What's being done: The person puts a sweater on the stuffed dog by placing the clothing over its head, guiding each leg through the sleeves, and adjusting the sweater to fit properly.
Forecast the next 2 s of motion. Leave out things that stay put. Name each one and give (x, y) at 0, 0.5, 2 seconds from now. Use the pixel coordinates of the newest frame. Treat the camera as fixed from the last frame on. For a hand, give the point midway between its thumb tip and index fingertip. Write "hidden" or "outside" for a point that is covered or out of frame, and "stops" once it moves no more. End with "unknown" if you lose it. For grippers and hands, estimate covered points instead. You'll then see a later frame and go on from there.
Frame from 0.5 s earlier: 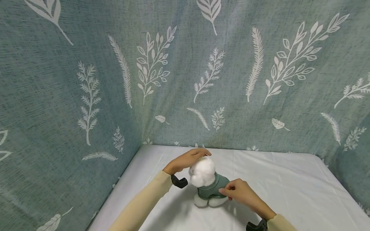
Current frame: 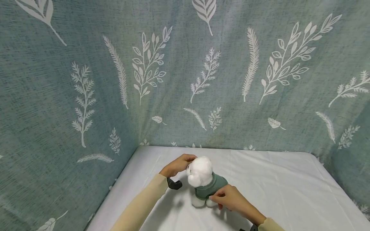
white stuffed dog in green sweater: (206, 183) (207, 182) (220, 179)
left hand: (194, 162) (198, 172) (209, 179)
right hand: (206, 199) (202, 199) (223, 181)

